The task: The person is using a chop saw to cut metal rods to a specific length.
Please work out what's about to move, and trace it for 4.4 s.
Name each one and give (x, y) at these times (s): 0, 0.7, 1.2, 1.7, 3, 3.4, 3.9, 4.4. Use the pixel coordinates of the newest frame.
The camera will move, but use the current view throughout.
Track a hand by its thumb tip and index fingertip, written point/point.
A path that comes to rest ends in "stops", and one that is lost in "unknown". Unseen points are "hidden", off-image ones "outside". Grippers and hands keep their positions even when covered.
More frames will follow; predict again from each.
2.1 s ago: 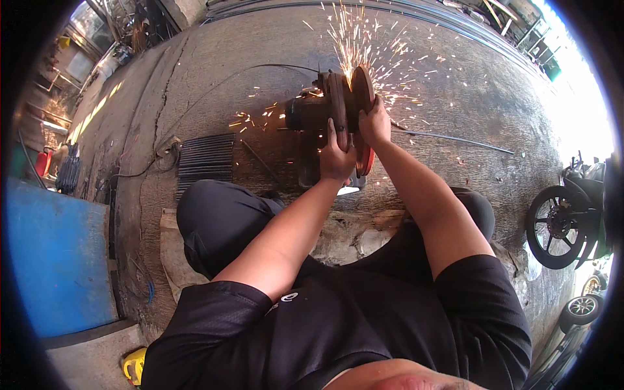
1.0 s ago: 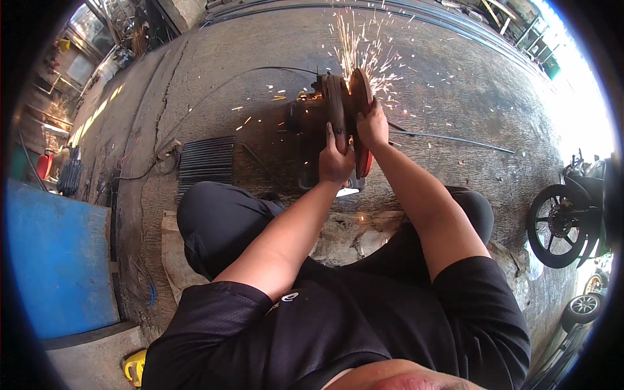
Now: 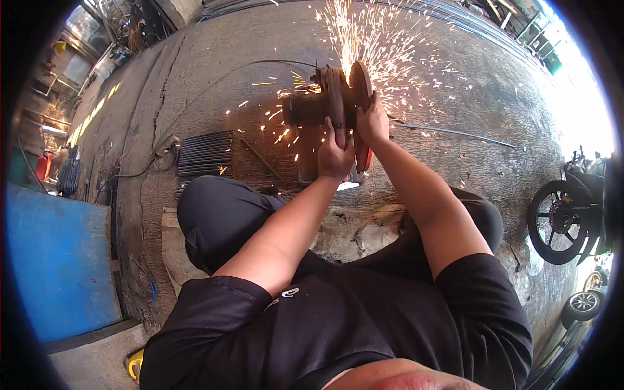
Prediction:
left hand: (352, 142)/(325, 118) (346, 144)/(323, 117) (346, 145)/(323, 116) (347, 146)/(323, 119) (347, 150)/(323, 121) (347, 149)/(324, 122) (346, 152)/(323, 125) (347, 155)/(324, 128)
right hand: (362, 108)/(375, 92) (361, 108)/(373, 94) (360, 111)/(371, 100) (360, 113)/(370, 102) (360, 115)/(374, 101) (359, 115)/(373, 102) (359, 115)/(375, 103) (360, 120)/(375, 107)

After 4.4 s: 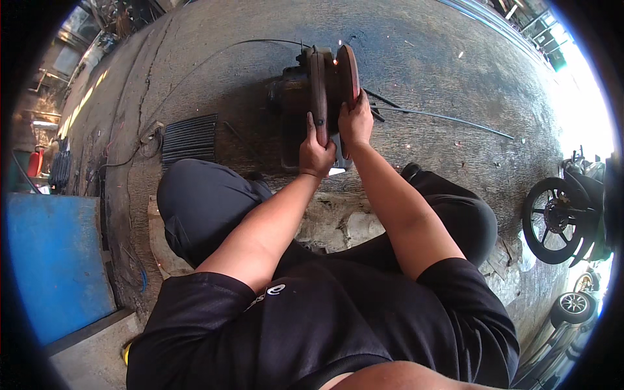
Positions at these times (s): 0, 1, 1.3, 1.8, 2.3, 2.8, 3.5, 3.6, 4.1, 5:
red chop saw: (317, 93) (316, 91) (317, 92) (317, 91) (316, 91) (316, 90) (317, 93) (317, 88) (321, 58) (319, 46)
left hand: (331, 141)/(307, 112) (331, 138)/(308, 111) (331, 139)/(309, 112) (331, 139)/(309, 112) (331, 139)/(309, 112) (331, 139)/(309, 113) (335, 147)/(320, 155) (335, 137)/(319, 146) (313, 54)/(314, 45) (320, 143)/(310, 146)

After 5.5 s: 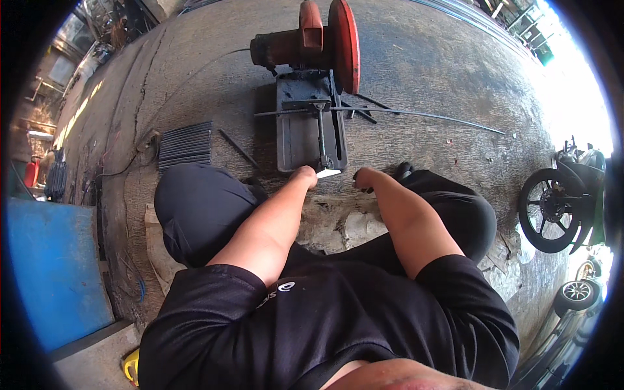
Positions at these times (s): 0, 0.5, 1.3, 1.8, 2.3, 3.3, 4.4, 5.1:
left hand: (316, 178)/(309, 178) (311, 181)/(303, 182) (329, 171)/(317, 178) (305, 169)/(302, 171) (326, 168)/(321, 177) (319, 162)/(310, 170) (311, 165)/(310, 169) (308, 168)/(304, 166)
right hand: (354, 188)/(355, 184) (345, 186)/(337, 179) (353, 188)/(347, 185) (347, 178)/(342, 177) (356, 192)/(348, 193) (356, 201)/(348, 201) (346, 188)/(336, 186) (348, 184)/(343, 185)

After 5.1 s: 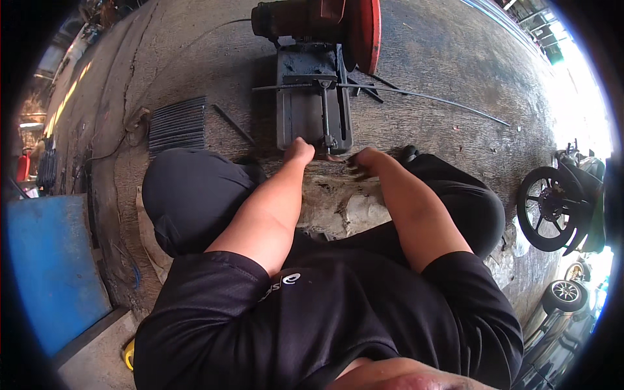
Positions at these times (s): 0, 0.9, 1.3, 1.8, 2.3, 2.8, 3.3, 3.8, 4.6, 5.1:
left hand: (309, 147)/(304, 144) (320, 160)/(310, 150) (303, 140)/(298, 143) (326, 154)/(320, 157) (314, 162)/(305, 158) (302, 144)/(302, 148) (324, 162)/(311, 152) (308, 138)/(302, 141) (314, 159)/(302, 155) (312, 140)/(305, 146)
right hand: (352, 165)/(346, 165) (355, 163)/(353, 166) (346, 161)/(336, 161) (359, 176)/(352, 171) (353, 166)/(351, 169) (352, 181)/(337, 178) (353, 169)/(345, 162) (349, 131)/(341, 151) (348, 143)/(352, 158) (363, 128)/(349, 147)

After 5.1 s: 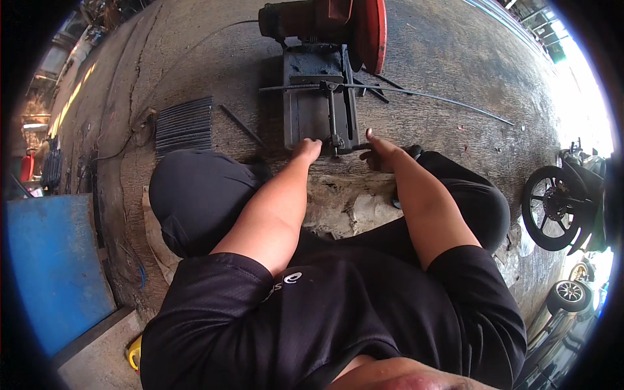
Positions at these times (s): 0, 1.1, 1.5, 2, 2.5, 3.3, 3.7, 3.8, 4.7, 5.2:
short steel rod piece: (305, 87) (305, 87) (305, 87) (305, 87) (305, 87) (301, 91) (273, 89) (263, 94) (281, 71) (325, 32)
left hand: (319, 140)/(312, 146) (317, 135)/(308, 144) (336, 150)/(324, 153) (327, 147)/(315, 150) (307, 130)/(303, 135) (279, 90)/(281, 98) (249, 88)/(253, 89) (240, 88)/(243, 90) (265, 35)/(267, 42) unknown
right hand: (369, 127)/(356, 146) (383, 121)/(361, 138) (362, 138)/(359, 153) (358, 133)/(350, 149) (327, 115)/(323, 129) (302, 87)/(299, 90) (284, 90)/(290, 86) (274, 97)/(282, 90) (279, 80)/(279, 77) (323, 50)/(310, 36)

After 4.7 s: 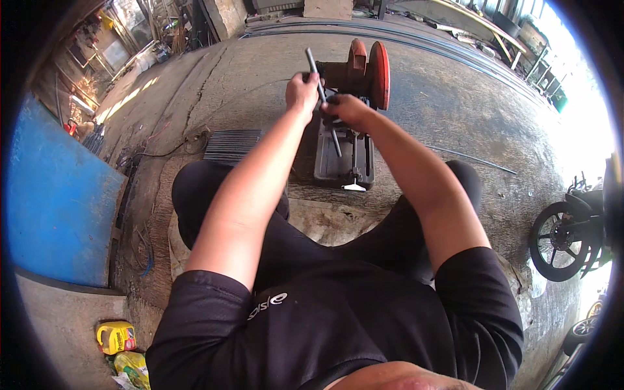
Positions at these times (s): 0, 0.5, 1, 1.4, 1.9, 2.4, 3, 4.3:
short steel rod piece: (323, 101) (350, 69) (353, 89) (396, 72) (427, 73) (389, 84) (384, 78) (395, 152)
left hand: (317, 74)/(317, 80) (292, 0)/(344, 4) (322, 24)/(374, 33) (338, 22)/(377, 29) (378, 41)/(388, 44) (394, 70)/(388, 72) (383, 62)/(385, 65) (356, 39)/(353, 46)
right hand: (321, 106)/(320, 108) (347, 73)/(342, 69) (356, 102)/(352, 102) (403, 83)/(396, 80) (417, 72)/(400, 74) (378, 94)/(386, 102) (383, 91)/(380, 98) (393, 144)/(388, 149)

